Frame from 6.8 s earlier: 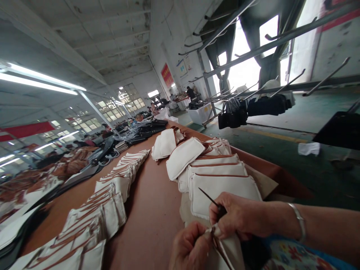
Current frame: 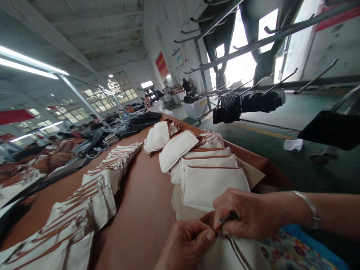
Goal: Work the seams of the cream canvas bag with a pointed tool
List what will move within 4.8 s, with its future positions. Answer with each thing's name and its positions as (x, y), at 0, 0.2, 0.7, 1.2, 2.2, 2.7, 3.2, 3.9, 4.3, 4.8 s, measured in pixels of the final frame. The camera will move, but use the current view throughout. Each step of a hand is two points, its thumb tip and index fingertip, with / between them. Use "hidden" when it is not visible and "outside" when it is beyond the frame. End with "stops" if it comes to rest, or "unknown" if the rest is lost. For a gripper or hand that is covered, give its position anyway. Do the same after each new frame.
pointed metal tool with dark handle: (228, 218) (229, 219) (231, 218) (227, 201) (228, 201) (197, 229) (200, 204) (222, 194) (228, 202) (227, 184)
cream canvas bag with brown trim: (233, 252) (235, 253) (237, 255) (234, 245) (230, 247) (232, 263) outside (229, 239) (230, 238) (239, 234)
left hand: (215, 232)/(212, 249) (208, 233)/(208, 246) (220, 247)/(217, 238) (214, 233)/(213, 244) unknown
right hand: (230, 234)/(230, 246) (231, 234)/(229, 246) (229, 238)/(223, 239) (231, 235)/(221, 226) (227, 222)/(220, 216) (207, 257)/(204, 251) (200, 224)/(202, 218) (216, 218)/(218, 214) (221, 216)/(227, 217) (221, 203)/(228, 207)

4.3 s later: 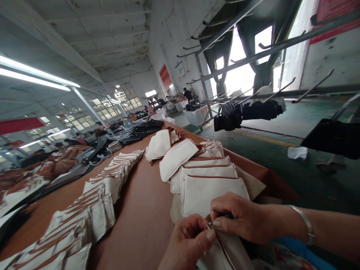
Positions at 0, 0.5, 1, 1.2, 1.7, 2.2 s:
pointed metal tool with dark handle: (222, 214) (222, 196) (219, 208) (222, 207) stops
cream canvas bag with brown trim: (223, 251) (233, 247) (235, 250) (236, 250) (229, 250) (235, 252)
left hand: (211, 233)/(207, 236) (217, 243)/(215, 246) (214, 235)/(219, 241) (214, 230)/(221, 241) (208, 229)/(210, 242) (207, 240)/(217, 235)
right hand: (215, 228)/(222, 230) (215, 215)/(223, 220) (226, 231)/(223, 231) (225, 230)/(225, 231) (227, 236)/(222, 237) (225, 234)/(220, 235)

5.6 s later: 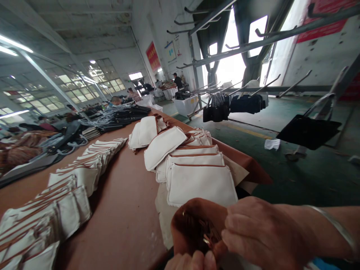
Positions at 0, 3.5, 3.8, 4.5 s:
cream canvas bag with brown trim: (208, 232) (142, 130) stops
cream canvas bag with brown trim: (164, 147) (177, 216) (185, 242) (203, 247)
left hand: (222, 228)/(225, 224) (175, 201)/(172, 196) (189, 241)/(181, 234) (200, 246)/(193, 254)

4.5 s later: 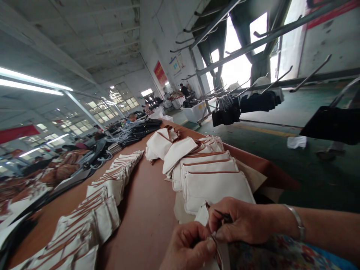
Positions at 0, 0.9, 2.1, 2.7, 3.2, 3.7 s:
pointed metal tool with dark handle: (223, 215) (215, 204) (221, 208) (228, 215) (235, 214) (243, 213)
cream canvas bag with brown trim: (215, 241) (218, 243) (227, 240) (220, 243) (226, 247) (231, 245)
left hand: (214, 243)/(211, 252) (211, 236)/(209, 239) (211, 228)/(213, 230) (201, 213)/(207, 237) (218, 233)/(212, 253) (210, 242)/(210, 256)
right hand: (219, 245)/(216, 239) (221, 239)/(216, 230) (226, 231)/(220, 224) (222, 228)/(220, 234) (237, 247)/(229, 248) (231, 228)/(224, 227)

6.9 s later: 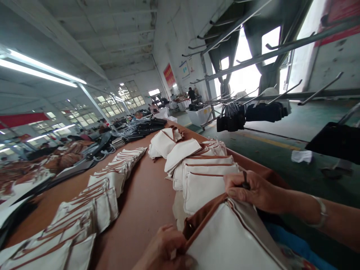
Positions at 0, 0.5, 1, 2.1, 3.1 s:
pointed metal tool with dark handle: (245, 182) (207, 232) (222, 209) (231, 201) (228, 204)
cream canvas bag with brown trim: (231, 238) outside (213, 250) (232, 241) (230, 243)
left hand: (195, 262)/(181, 268) (214, 251)/outside (202, 264)/(202, 254) (228, 249)/(226, 259) unknown
right hand: (228, 193)/(235, 202) outside/(203, 250) (224, 230)/(221, 221) (229, 229)/(229, 229) (231, 246)/(223, 243)

